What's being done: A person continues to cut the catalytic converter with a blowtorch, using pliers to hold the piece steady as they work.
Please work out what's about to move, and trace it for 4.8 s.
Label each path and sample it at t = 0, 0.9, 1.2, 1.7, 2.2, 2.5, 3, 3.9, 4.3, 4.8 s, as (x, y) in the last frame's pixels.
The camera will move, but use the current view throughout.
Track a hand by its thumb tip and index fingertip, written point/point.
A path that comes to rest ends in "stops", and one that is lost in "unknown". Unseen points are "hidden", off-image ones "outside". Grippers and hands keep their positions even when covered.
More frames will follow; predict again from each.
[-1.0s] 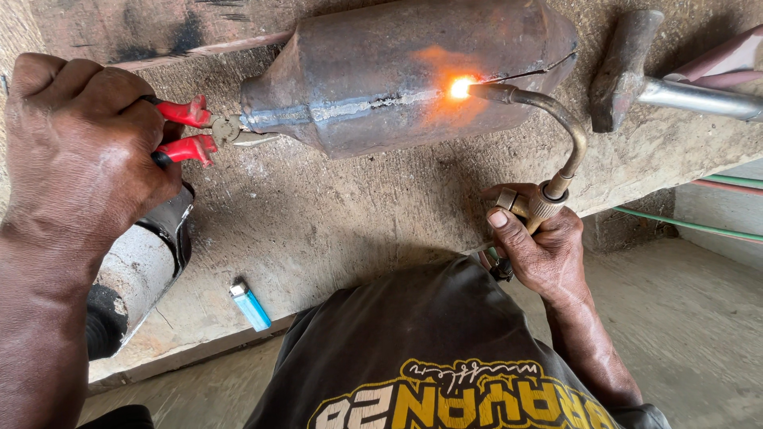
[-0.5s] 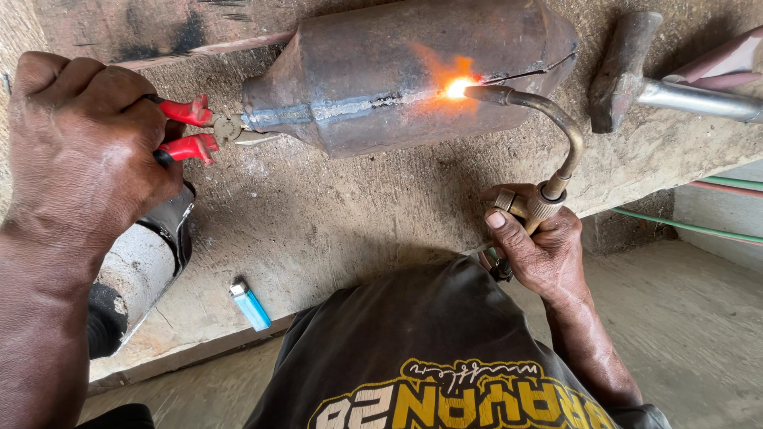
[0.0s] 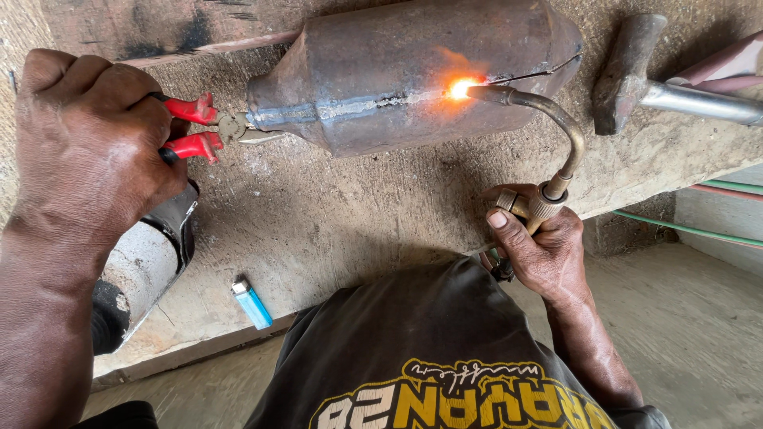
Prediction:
brass blowtorch: (552, 193) (549, 193) (549, 193) (548, 193) (546, 192) (545, 192) (545, 193) (570, 195) (562, 191) (557, 191)
left hand: (165, 145)/(152, 134) (166, 146)/(151, 135) (162, 149)/(154, 133) (166, 147)/(152, 131) (167, 142)/(152, 134) (162, 149)/(155, 132) (165, 140)/(154, 128) (163, 154)/(153, 128) (175, 138)/(144, 124) (167, 140)/(146, 118)
right hand: (493, 214)/(489, 197) (492, 213)/(488, 197) (492, 213)/(488, 197) (492, 213)/(485, 196) (490, 215)/(483, 197) (488, 214)/(482, 198) (488, 214)/(482, 198) (504, 228)/(493, 210) (499, 226)/(485, 208) (494, 226)/(484, 209)

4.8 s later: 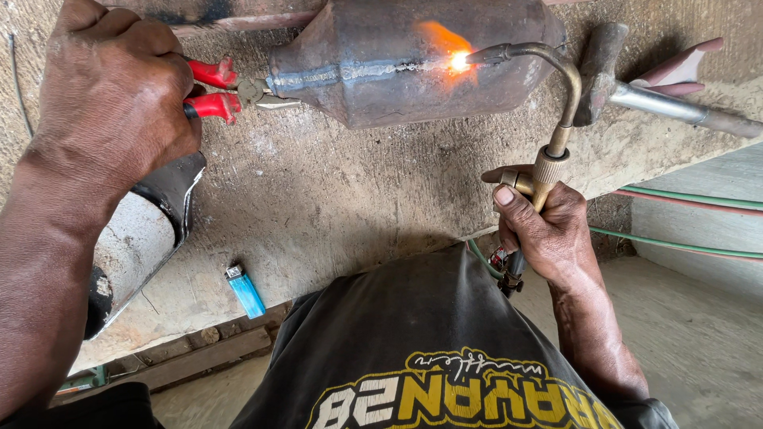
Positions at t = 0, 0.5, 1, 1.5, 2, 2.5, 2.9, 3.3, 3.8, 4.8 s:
brass blowtorch: (553, 156) (551, 156) (550, 156) (549, 157) (548, 157) (547, 159) (545, 158) (569, 157) (689, 181) outside
red-handled pliers: (238, 91) (240, 91) (239, 93) (239, 92) (239, 93) (240, 93) (240, 93) (238, 92) (236, 96) (366, 271)
rusty catalytic converter: (421, 62) (421, 63) (420, 64) (421, 63) (421, 63) (421, 62) (422, 62) (423, 60) (425, 60) (450, 113)
left hand: (183, 106)/(165, 82) (173, 117)/(164, 88) (177, 115)/(164, 88) (176, 116)/(163, 89) (177, 114)/(165, 92) (175, 120)/(163, 93) (180, 115)/(163, 90) (227, 96)/(163, 85) (210, 98)/(181, 95) (359, 292)/(352, 308)
right hand: (498, 190)/(486, 179) (498, 190)/(484, 179) (496, 190)/(482, 180) (495, 191)/(483, 180) (495, 191)/(482, 179) (492, 192)/(480, 181) (492, 191)/(480, 180) (509, 185)/(496, 169) (621, 193)/(598, 179) outside

